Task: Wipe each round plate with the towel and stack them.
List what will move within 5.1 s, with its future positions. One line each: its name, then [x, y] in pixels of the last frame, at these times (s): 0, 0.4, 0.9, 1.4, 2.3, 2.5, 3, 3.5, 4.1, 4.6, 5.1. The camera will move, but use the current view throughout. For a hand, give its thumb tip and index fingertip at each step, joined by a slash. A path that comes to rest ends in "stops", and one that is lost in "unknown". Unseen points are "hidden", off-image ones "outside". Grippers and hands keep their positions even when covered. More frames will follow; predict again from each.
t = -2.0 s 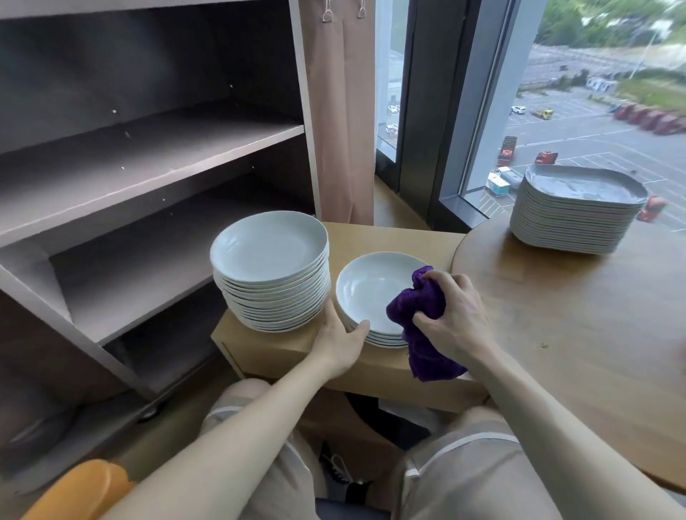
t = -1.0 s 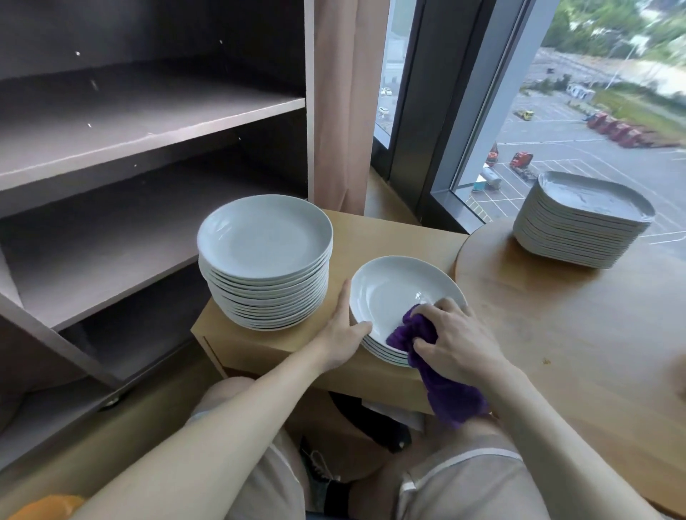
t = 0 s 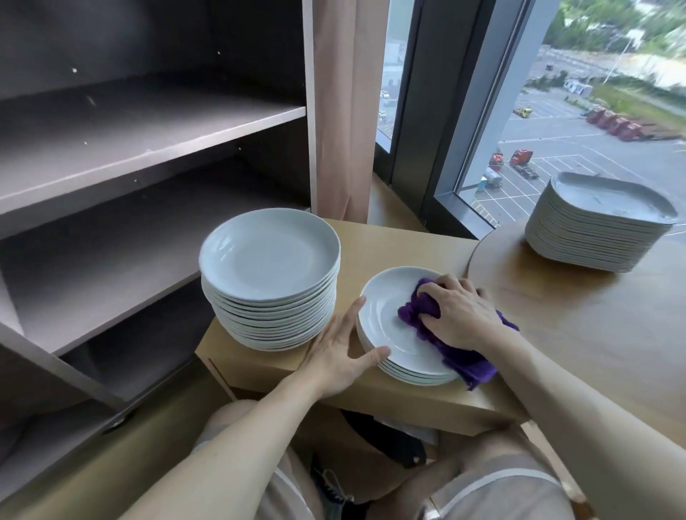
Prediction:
purple towel: [450, 338] [433, 375] [416, 357] [441, 326] [430, 371] [422, 366] [425, 320] [448, 344] [433, 365] [418, 325] [447, 358]
right hand: [419, 312]/[418, 293] [408, 349]/[393, 327] [380, 329]/[377, 305] [403, 306]/[421, 296] [390, 335]/[384, 329] [378, 325]/[372, 316] [378, 292]/[385, 285] [414, 310]/[426, 299] [389, 328]/[391, 316] [379, 292]/[391, 278] [419, 322]/[432, 304]

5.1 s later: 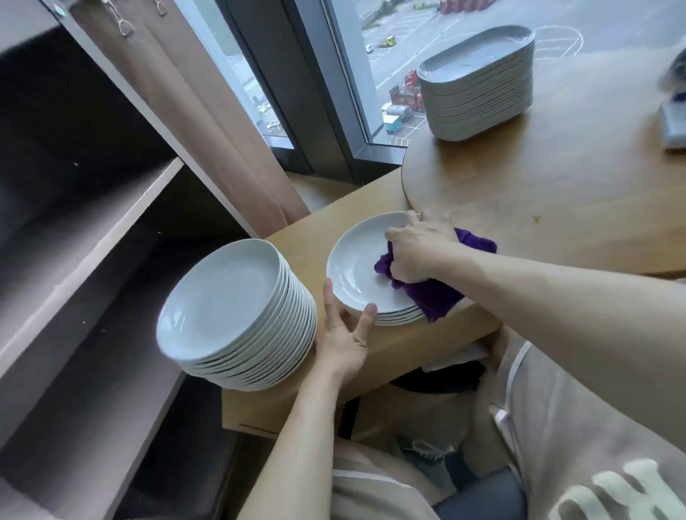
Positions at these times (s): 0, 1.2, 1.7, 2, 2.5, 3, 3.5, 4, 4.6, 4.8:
purple towel: [434, 281] [395, 259] [436, 272] [423, 295] [402, 296] [414, 282] [429, 265] [424, 260] [418, 277] [415, 284]
round white plate: [386, 263] [386, 263] [386, 263] [386, 263] [386, 263] [386, 263] [383, 266] [360, 248] [287, 239] [246, 233]
left hand: [377, 301]/[327, 273] [374, 307]/[322, 281] [371, 306]/[322, 282] [369, 302]/[321, 279] [369, 302]/[324, 280] [389, 314]/[365, 304] [383, 311]/[348, 317] [359, 265]/[320, 267] [275, 255]/[233, 239] [226, 251]/[187, 253]
right hand: [390, 268]/[393, 245] [339, 258]/[347, 242] [382, 262]/[393, 247] [378, 286]/[384, 267] [389, 304]/[386, 267] [401, 279]/[388, 248] [410, 255]/[399, 224] [409, 243]/[400, 213] [401, 267]/[390, 237] [401, 275]/[388, 244]

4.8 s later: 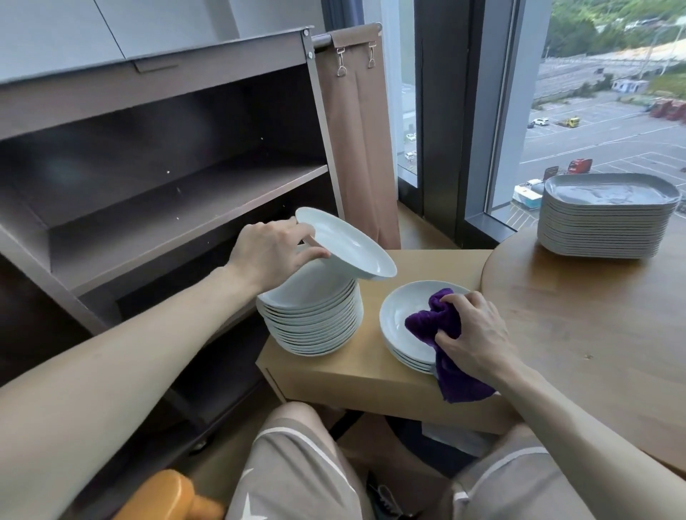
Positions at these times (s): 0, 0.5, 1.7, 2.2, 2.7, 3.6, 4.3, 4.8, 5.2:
purple towel: [446, 345] [439, 356] [438, 366] [439, 367] [442, 329] [434, 366] [448, 332] [459, 363] [438, 362]
round white plate: [345, 243] [328, 252] [299, 271] stops
left hand: [328, 250]/[305, 238] [308, 268]/[293, 268] [400, 350]/[395, 302] [413, 363]/[382, 311] [412, 360]/[386, 313] [401, 345]/[378, 309] stops
right hand: [438, 331]/[441, 303] [431, 340]/[431, 311] [424, 343]/[422, 321] [403, 342]/[395, 323] [407, 311]/[413, 300] [403, 335]/[403, 334] [406, 306]/[418, 301] [424, 320]/[432, 339] [396, 328]/[399, 335]

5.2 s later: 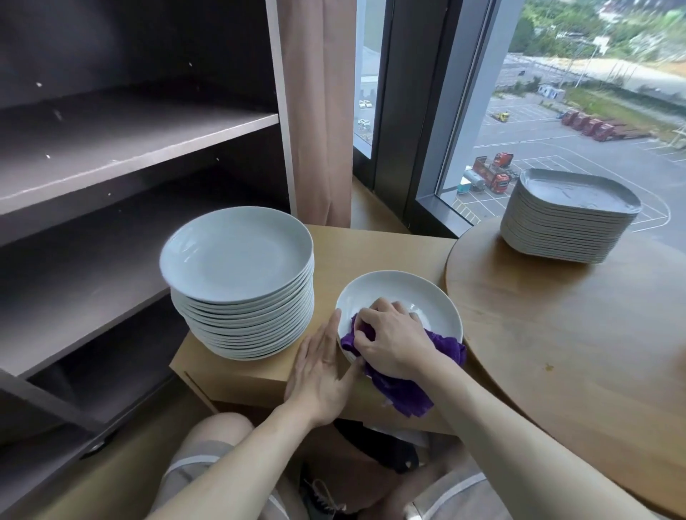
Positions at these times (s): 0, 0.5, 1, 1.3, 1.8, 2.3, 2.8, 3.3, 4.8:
purple towel: [402, 370] [397, 329] [431, 336] [427, 362] [400, 355] [398, 325] [438, 348] [404, 352] [413, 388]
right hand: [357, 328]/[359, 336] [348, 298]/[356, 301] [394, 292]/[405, 294] [392, 323]/[400, 330] [350, 315]/[359, 322] [357, 287]/[368, 289] [397, 315]/[407, 316] [352, 315]/[360, 323] [385, 357]/[395, 337]

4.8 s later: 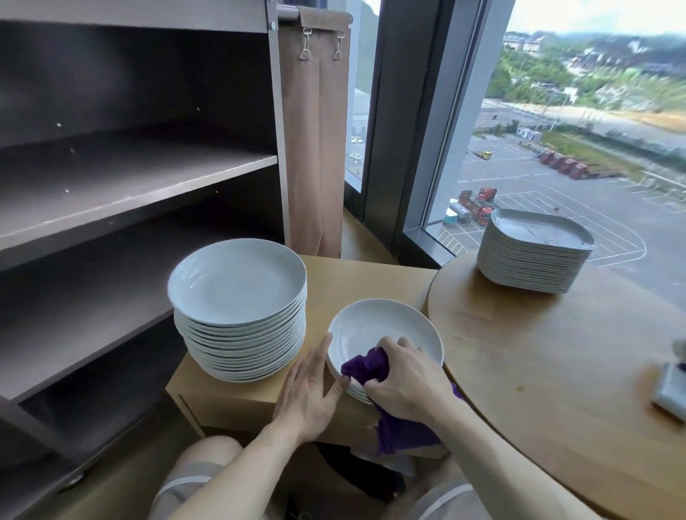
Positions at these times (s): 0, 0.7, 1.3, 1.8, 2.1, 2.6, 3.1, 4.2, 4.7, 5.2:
purple towel: [394, 407] [420, 416] [418, 411] [420, 410] [420, 407] [420, 407] [423, 405] [462, 390] [454, 396] [450, 399]
left hand: [351, 374]/[330, 331] [356, 386]/[346, 372] [359, 381]/[336, 375] [346, 371]/[331, 376] [322, 365]/[320, 376] [311, 376]/[314, 385] [310, 384]/[322, 388] [327, 368]/[327, 370] [359, 399]/[364, 378] [348, 384]/[350, 392]
right hand: [369, 378]/[379, 360] [400, 388]/[396, 363] [399, 383]/[400, 360] [403, 382]/[402, 357] [402, 383]/[401, 357] [402, 380]/[402, 355] [403, 377]/[405, 352] [453, 350]/[446, 336] [440, 355]/[432, 339] [432, 362]/[428, 347]

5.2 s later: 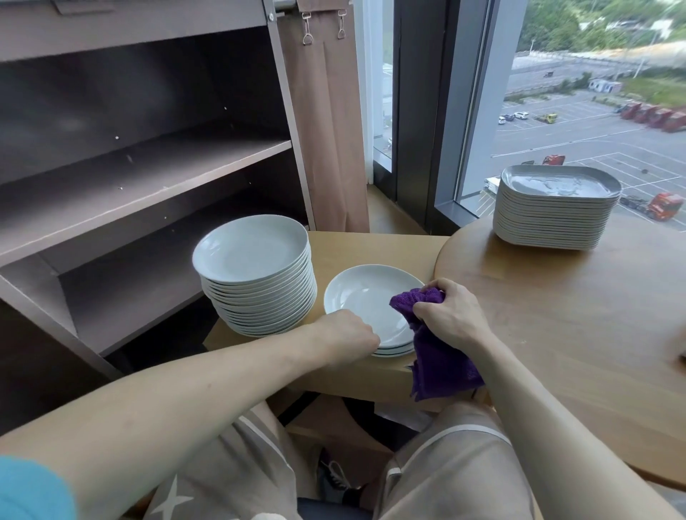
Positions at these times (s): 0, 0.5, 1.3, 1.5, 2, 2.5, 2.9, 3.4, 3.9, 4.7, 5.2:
purple towel: [437, 345] [438, 344] [432, 328] [427, 333] [414, 339] [404, 353] [404, 349] [401, 352] [379, 338] [427, 338] [385, 348]
round white plate: [376, 306] [378, 304] [356, 256] [330, 217] [254, 241] [252, 245] stops
left hand: [346, 335]/[349, 342] [351, 333]/[356, 339] [314, 257]/[323, 269] [286, 230]/[296, 238] [203, 282]/[221, 276] [242, 289]/[241, 283] [345, 350]/[345, 314] [359, 334]/[333, 294] [356, 333]/[332, 295] stops
right hand: [420, 312]/[418, 299] [422, 309]/[421, 297] [423, 295]/[426, 278] [414, 302]/[418, 282] [401, 315]/[401, 295] [384, 334]/[382, 314] [385, 315]/[391, 297] [389, 339]/[376, 323] [350, 318]/[337, 304] [406, 316]/[400, 316] [361, 326]/[354, 307]

